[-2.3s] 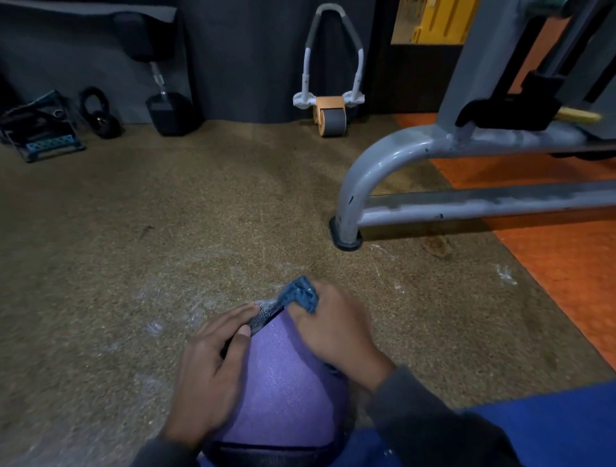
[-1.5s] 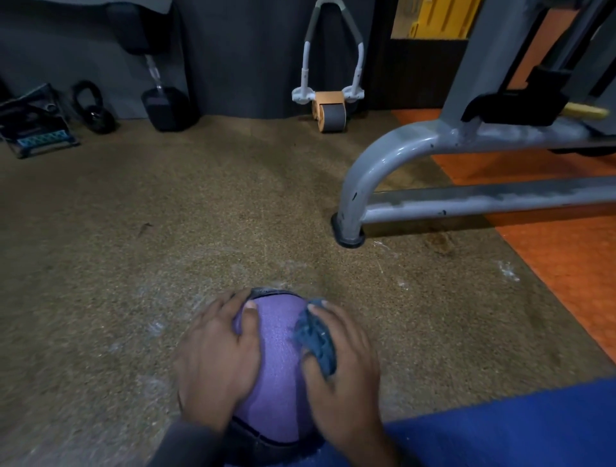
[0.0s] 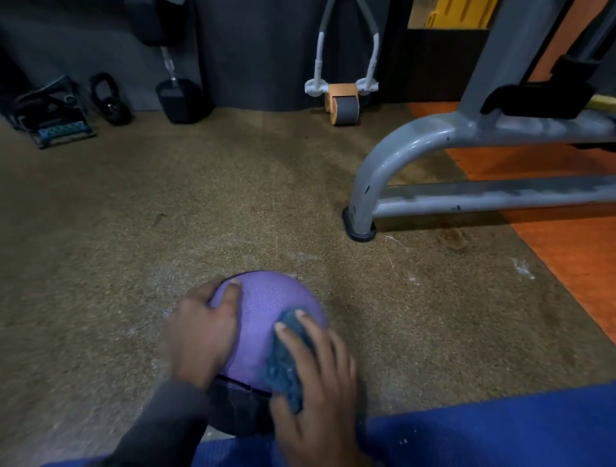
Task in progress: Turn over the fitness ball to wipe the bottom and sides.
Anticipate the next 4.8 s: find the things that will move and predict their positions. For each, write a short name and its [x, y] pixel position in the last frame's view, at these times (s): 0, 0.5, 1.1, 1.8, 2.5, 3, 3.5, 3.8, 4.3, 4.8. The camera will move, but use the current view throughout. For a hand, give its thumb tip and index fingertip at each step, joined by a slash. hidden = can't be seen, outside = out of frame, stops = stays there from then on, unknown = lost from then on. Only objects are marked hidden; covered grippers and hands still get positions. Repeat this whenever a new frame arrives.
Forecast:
purple and black medicine ball: [255, 351] [274, 354] [274, 355] [267, 363] [269, 383] [268, 387] [272, 385] stops
blue towel: [288, 358] [329, 329] [345, 300] [324, 304] [331, 304] [309, 304] [284, 310] [309, 289] [297, 278] [305, 282]
left hand: [233, 281]/[223, 272] [273, 283]/[258, 270] [279, 279]/[258, 269] [267, 292]/[258, 276] [270, 318]/[259, 291] [271, 330]/[263, 297] [277, 336]/[267, 300] [282, 333]/[265, 298] [286, 321]/[272, 292] [269, 314]/[270, 289]
right hand: [271, 392]/[273, 322] [321, 344]/[324, 294] [328, 295]/[334, 291] [306, 306]/[313, 281] [316, 307]/[318, 289] [293, 310]/[295, 285] [279, 324]/[278, 309] [301, 295]/[295, 283] [294, 287]/[289, 278] [301, 294]/[296, 285]

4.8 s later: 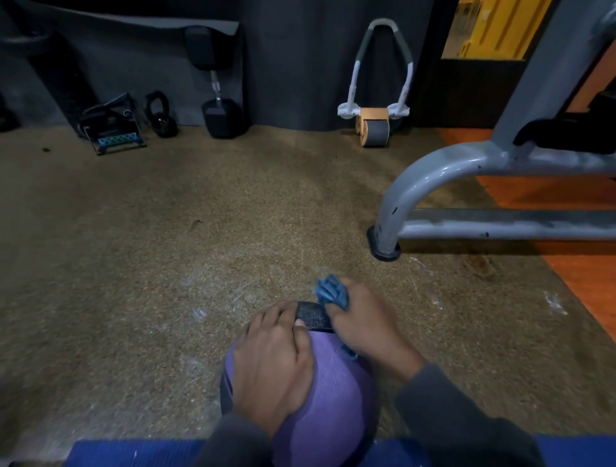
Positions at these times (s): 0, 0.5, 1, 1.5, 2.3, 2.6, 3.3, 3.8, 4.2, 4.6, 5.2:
purple and black medicine ball: [300, 387] [300, 385] [295, 391] [295, 350] [303, 348] [296, 347] [300, 338] stops
blue towel: [332, 294] [368, 315] [380, 356] [368, 311] [354, 307] [330, 313] [339, 272] [336, 264] [327, 283] [313, 312] [343, 281]
left hand: [299, 320]/[299, 297] [301, 316]/[298, 295] [261, 308]/[267, 330] [251, 276]/[269, 291] [268, 265]/[275, 285] [270, 318]/[257, 295] [280, 292]/[274, 275] [292, 286]/[282, 270] stops
right hand: [328, 305]/[323, 296] [361, 311]/[358, 303] [355, 333]/[353, 338] [344, 299]/[347, 297] [337, 309]/[344, 283] [318, 327]/[323, 281] [327, 270]/[330, 259] [330, 267]/[331, 257] [325, 295]/[319, 268] [312, 326]/[300, 282] [338, 287]/[339, 265]

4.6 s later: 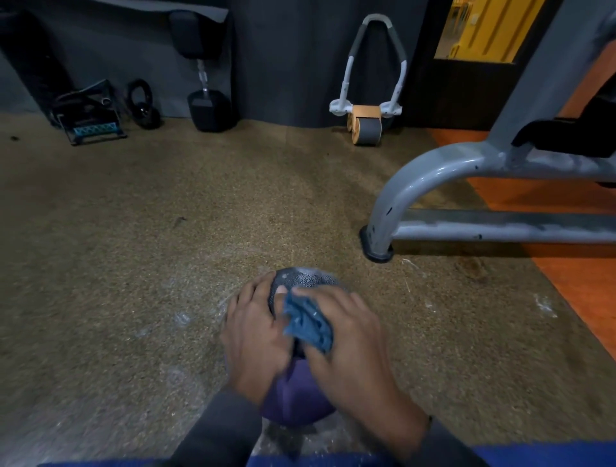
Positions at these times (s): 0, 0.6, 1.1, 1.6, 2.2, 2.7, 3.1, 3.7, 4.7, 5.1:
purple and black medicine ball: [298, 347] [296, 349] [298, 347] [293, 349] [292, 355] [285, 358] [289, 360] [288, 354] [283, 356] [289, 355]
blue towel: [307, 322] [338, 287] [366, 297] [355, 288] [361, 294] [347, 333] [366, 348] [350, 327] [302, 319] [327, 283]
left hand: [278, 287]/[273, 270] [282, 291]/[272, 272] [283, 290]/[274, 271] [271, 295]/[264, 276] [268, 301]/[265, 280] [289, 293]/[263, 280] [292, 298]/[269, 283] [288, 289]/[268, 276] [282, 304]/[271, 278] [292, 291]/[276, 275]
right hand: [307, 337]/[294, 289] [334, 293]/[334, 269] [358, 295]/[361, 276] [347, 285]/[353, 286] [353, 291]/[357, 294] [326, 336]/[359, 289] [361, 332]/[355, 325] [345, 320]/[344, 294] [299, 335]/[302, 296] [331, 284]/[330, 276]

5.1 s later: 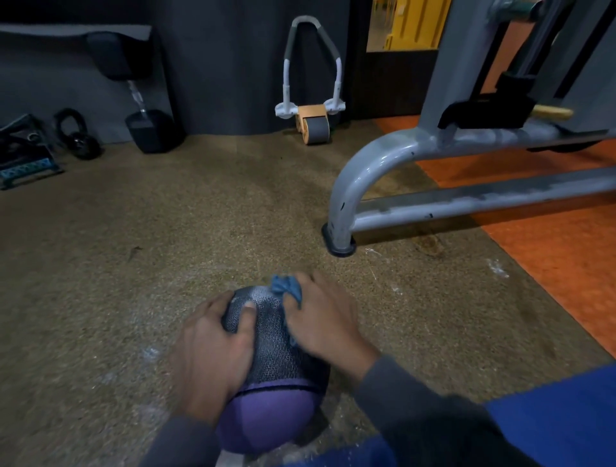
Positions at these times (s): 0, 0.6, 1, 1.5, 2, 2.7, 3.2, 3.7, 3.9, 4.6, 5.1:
purple and black medicine ball: [258, 369] [258, 373] [262, 375] [256, 371] [271, 368] [279, 371] [280, 371] [275, 374] [276, 373] [276, 383] [269, 375]
blue towel: [286, 289] [259, 319] [312, 301] [299, 321] [321, 296] [285, 318] [274, 313] [279, 306] [306, 293] [266, 293] [269, 286]
left hand: [249, 305]/[235, 291] [246, 315]/[238, 292] [254, 313]/[241, 299] [252, 325]/[236, 303] [247, 329]/[242, 303] [269, 327]/[260, 302] [267, 330]/[256, 310] [254, 330]/[244, 305] [255, 324]/[246, 298] [255, 333]/[248, 309] [241, 323]/[235, 302]
right hand: [289, 290]/[289, 282] [262, 334]/[254, 300] [301, 288]/[298, 292] [294, 334]/[297, 296] [317, 295]/[310, 288] [286, 334]/[278, 295] [276, 325]/[266, 289] [283, 313]/[271, 283] [310, 292]/[303, 273] [271, 298]/[263, 280] [274, 294]/[270, 278]

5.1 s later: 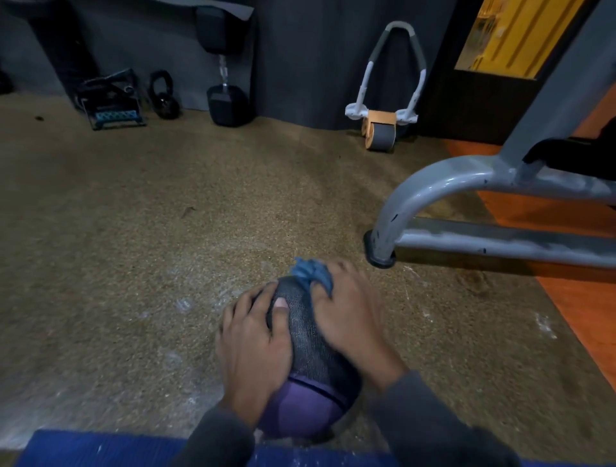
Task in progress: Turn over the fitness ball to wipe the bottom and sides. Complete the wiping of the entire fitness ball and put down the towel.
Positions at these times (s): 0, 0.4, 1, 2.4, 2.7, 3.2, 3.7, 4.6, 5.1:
purple and black medicine ball: [293, 357] [297, 355] [273, 366] hidden hidden hidden hidden [300, 337] [289, 341]
blue towel: [312, 274] [303, 296] [330, 297] hidden hidden hidden hidden [324, 325] [313, 317]
left hand: [280, 301]/[276, 279] [279, 297]/[279, 279] [295, 295]/[284, 280] unknown
right hand: [315, 283]/[313, 267] [306, 306]/[303, 274] [321, 292]/[324, 289] unknown

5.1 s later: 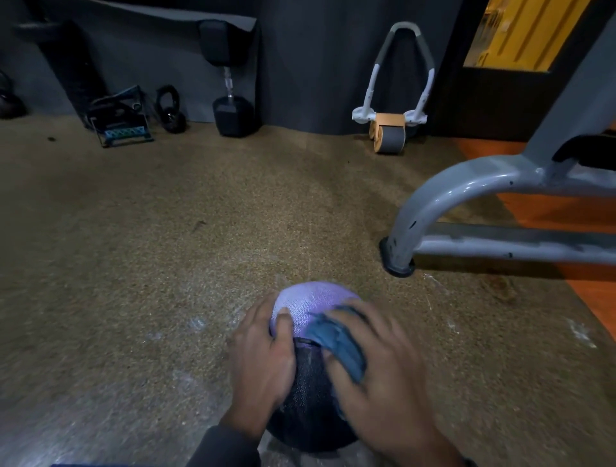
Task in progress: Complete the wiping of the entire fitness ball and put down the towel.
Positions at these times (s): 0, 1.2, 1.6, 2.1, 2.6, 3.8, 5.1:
purple and black medicine ball: [311, 367] [321, 368] [322, 368] [323, 373] [321, 372] [321, 365] [336, 376]
blue towel: [338, 343] [400, 358] [358, 364] [379, 369] [373, 361] [381, 330] [416, 367]
left hand: [283, 311]/[278, 290] [266, 330]/[245, 313] [304, 337]/[268, 319] [307, 346]/[274, 323] [300, 340]/[273, 317] [305, 326]/[275, 305] [332, 346]/[304, 310]
right hand: [326, 356]/[324, 315] [390, 332]/[380, 335] [343, 370]/[344, 331] [364, 360]/[359, 331] [361, 355]/[359, 330] [372, 317]/[374, 312] [402, 334]/[398, 344]

